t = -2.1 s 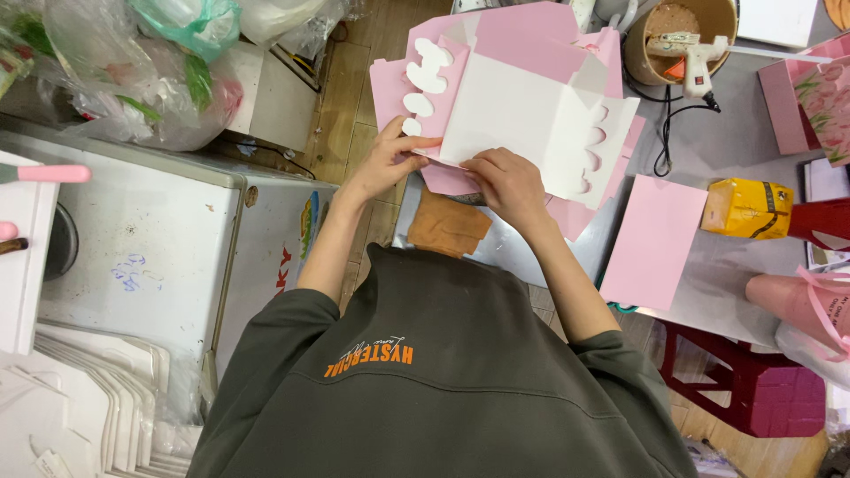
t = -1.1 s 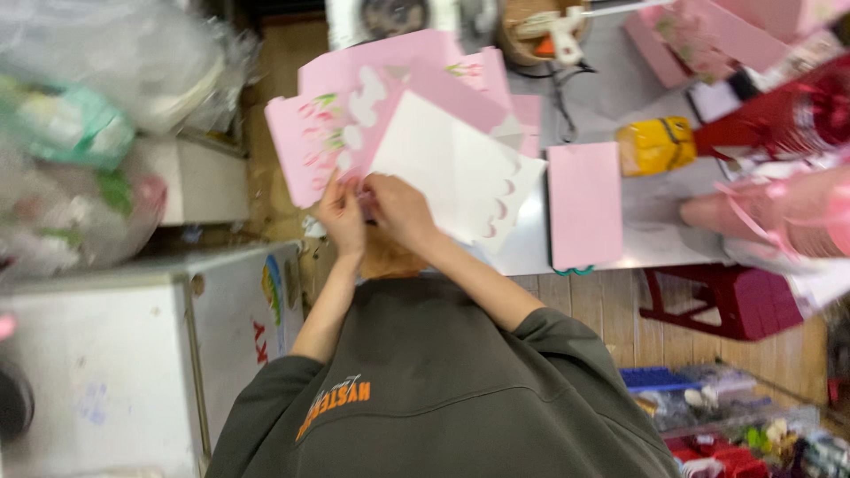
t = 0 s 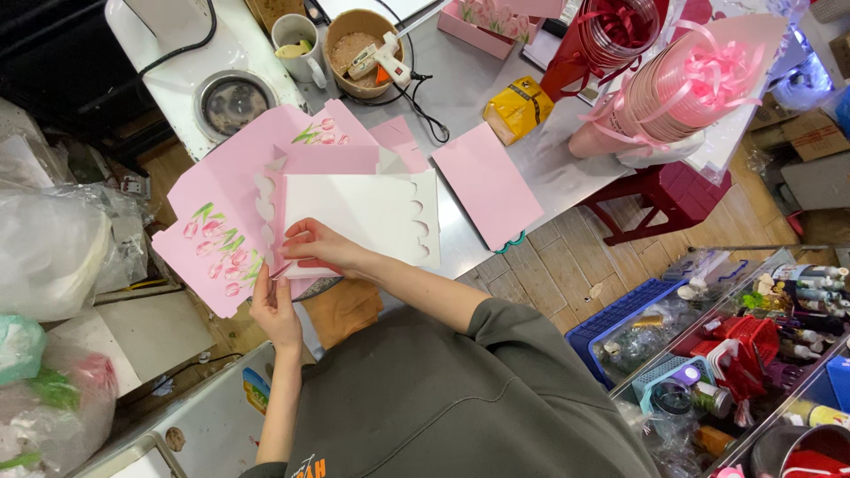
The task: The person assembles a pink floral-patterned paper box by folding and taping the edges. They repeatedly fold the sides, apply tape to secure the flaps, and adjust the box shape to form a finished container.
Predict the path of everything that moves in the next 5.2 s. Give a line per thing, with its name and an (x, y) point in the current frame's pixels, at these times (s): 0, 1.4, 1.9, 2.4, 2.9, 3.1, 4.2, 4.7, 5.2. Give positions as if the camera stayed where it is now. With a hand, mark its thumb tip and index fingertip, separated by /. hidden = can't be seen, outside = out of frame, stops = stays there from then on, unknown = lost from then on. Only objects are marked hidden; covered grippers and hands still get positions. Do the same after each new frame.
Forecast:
pink floral paper box: (348, 212) (313, 205) (319, 209) (339, 194) (341, 197) (342, 201) (326, 246) stops
left hand: (282, 274)/(266, 256) (308, 297)/(268, 266) (281, 288)/(247, 265) (268, 253)/(242, 240) (270, 251)/(256, 234) (273, 240)/(256, 232) (284, 179)/(274, 160) (299, 201)/(291, 193) (297, 197)/(289, 192)
right hand: (281, 250)/(283, 236) (266, 254)/(265, 245) (280, 259)/(269, 258) (283, 240)/(271, 235) (296, 248)/(254, 223) (301, 257)/(259, 232) (322, 176)/(300, 149) (318, 176)/(311, 153) (306, 175)/(297, 165)

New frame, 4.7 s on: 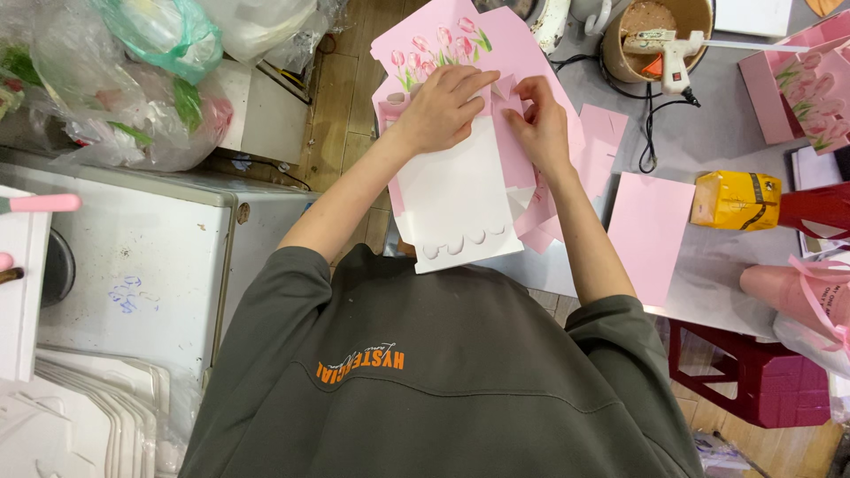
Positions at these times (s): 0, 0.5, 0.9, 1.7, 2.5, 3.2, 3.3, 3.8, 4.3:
pink floral paper box: (454, 175) (457, 179) (458, 176) (447, 180) (441, 180) (427, 157) (437, 129) (457, 100) (462, 89)
left hand: (472, 118)/(475, 107) (476, 115)/(476, 105) (476, 106)/(472, 99) (471, 116)/(467, 110) (475, 87)/(489, 67) (413, 80)/(407, 50) (398, 89)/(382, 63) (379, 137)/(389, 123) (387, 137)/(394, 120)
right hand: (503, 110)/(516, 86) (495, 102)/(497, 87) (492, 93)/(495, 49) (487, 85)/(474, 75) (481, 108)/(476, 83) (490, 86)/(488, 60) (505, 80)/(514, 51) (506, 156)/(504, 138) (502, 173)/(504, 150)

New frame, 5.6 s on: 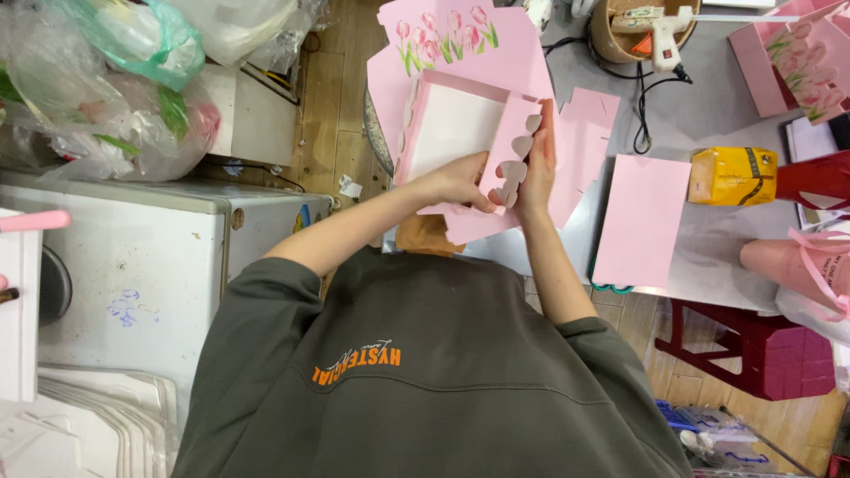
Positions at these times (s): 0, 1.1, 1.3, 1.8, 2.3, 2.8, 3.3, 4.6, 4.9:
pink floral paper box: (462, 135) (437, 135) (435, 136) (454, 140) (470, 155) (485, 175) (499, 168) outside outside
left hand: (492, 209)/(502, 174) (504, 108)/(502, 102) (507, 113)/(488, 96) (514, 152)/(529, 100) (519, 99)/(541, 90) (484, 99)/(483, 95) (471, 96)/(477, 91) (409, 121)/(425, 110) (414, 134)/(426, 118)
right hand: (544, 129)/(547, 100) (512, 132)/(521, 99) (520, 134)/(526, 96) (545, 128)/(532, 88) (558, 175)/(569, 128) (553, 138)/(550, 121) (555, 110)/(562, 104) outside outside

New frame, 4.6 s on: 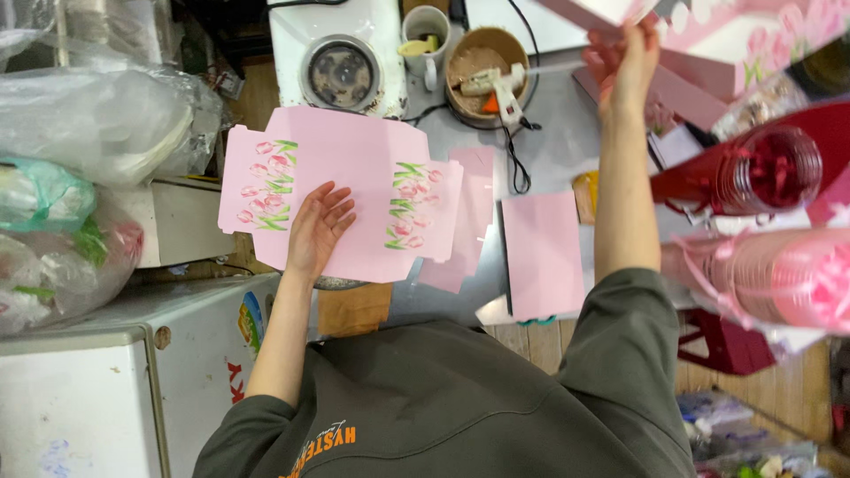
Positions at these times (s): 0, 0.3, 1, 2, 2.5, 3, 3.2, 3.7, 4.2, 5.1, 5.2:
pink floral paper box: (604, 11) outside outside stops
pink tulip-print box blank: (345, 189) (345, 189) (345, 189) (345, 189) (333, 220) (342, 221) (335, 241) (323, 194) (322, 225) (330, 191) (332, 186)
left hand: (316, 201)/(332, 184) (323, 212)/(335, 192) (333, 215)/(346, 194) (387, 280)/(391, 228) (397, 260)/(391, 249) (382, 265)/(390, 251) (355, 237)/(368, 226) (266, 181)/(244, 155) (341, 300)/(358, 249) (341, 221)/(311, 181) (344, 220)/(327, 182)
right hand: (634, 9)/(639, 4) (589, 4)/(595, 3) outside (518, 147)/(510, 112) (502, 254)/(503, 240) (416, 295)/(415, 282) (410, 287)/(411, 270) (439, 202)/(466, 137) (452, 273)/(422, 236) (424, 207)/(418, 180) (412, 213)/(396, 181)

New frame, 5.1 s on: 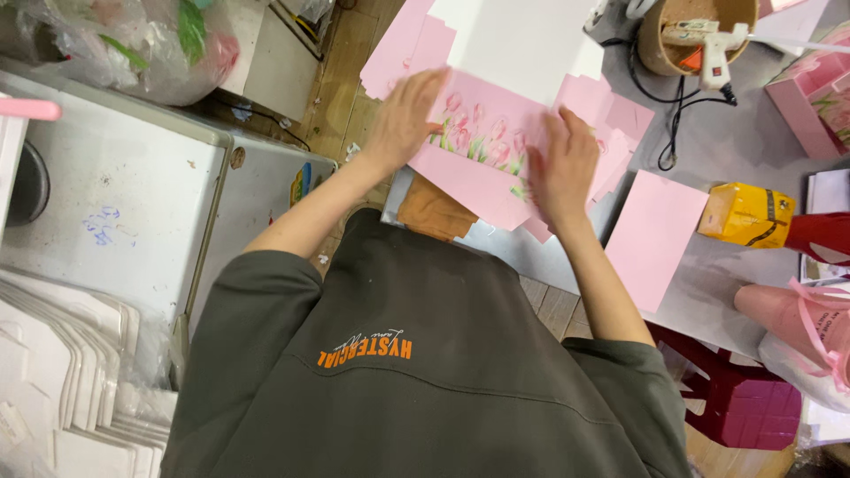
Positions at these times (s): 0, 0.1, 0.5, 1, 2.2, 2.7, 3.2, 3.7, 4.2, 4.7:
pink tulip-print box blank: (505, 73) (509, 69) (515, 63) (513, 62) (483, 71) (479, 95) (483, 98) (481, 95) (502, 68) (488, 98)
left hand: (445, 129)/(445, 70) (448, 130)/(463, 78) (452, 155)/(466, 87) (486, 120)/(502, 81) (470, 135)/(478, 122) (440, 187)/(442, 161) (431, 173)/(437, 165) (464, 178)/(468, 157) (444, 103)/(438, 43) (573, 65)/(568, 3)
right hand: (531, 152)/(543, 122) (515, 154)/(522, 112) (492, 169)/(528, 107) (492, 158)/(529, 104) (496, 165)/(519, 130) (519, 187)/(517, 182) (517, 187)/(513, 178) (511, 179)/(509, 168) (478, 162)/(511, 105) (443, 157)/(449, 96)

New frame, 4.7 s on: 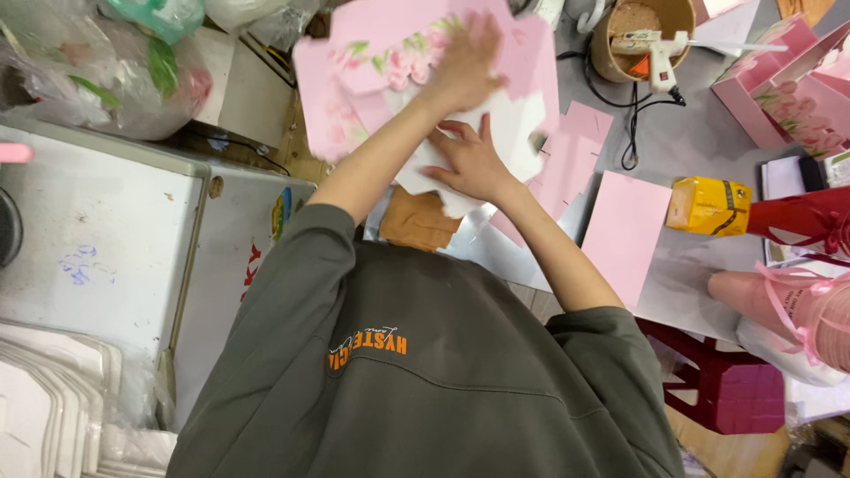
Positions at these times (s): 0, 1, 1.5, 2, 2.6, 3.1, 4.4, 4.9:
pink tulip-print box blank: (458, 113) (469, 92) (474, 74) (475, 81) (466, 84) (456, 92) (452, 108) (462, 110)
left hand: (534, 77)/(524, 21) (391, 147)/(430, 113) (418, 110)/(412, 96) (437, 143)/(443, 66) (458, 113)/(470, 81) (461, 147)/(461, 147) (401, 175)/(413, 150) (412, 185)/(430, 155)
right hand: (419, 172)/(421, 114) (478, 201)/(486, 143) (506, 149)/(505, 136) (476, 165)/(510, 104) (466, 159)/(497, 90) (460, 163)/(476, 113) (493, 186)/(477, 167) (481, 193)/(464, 171)

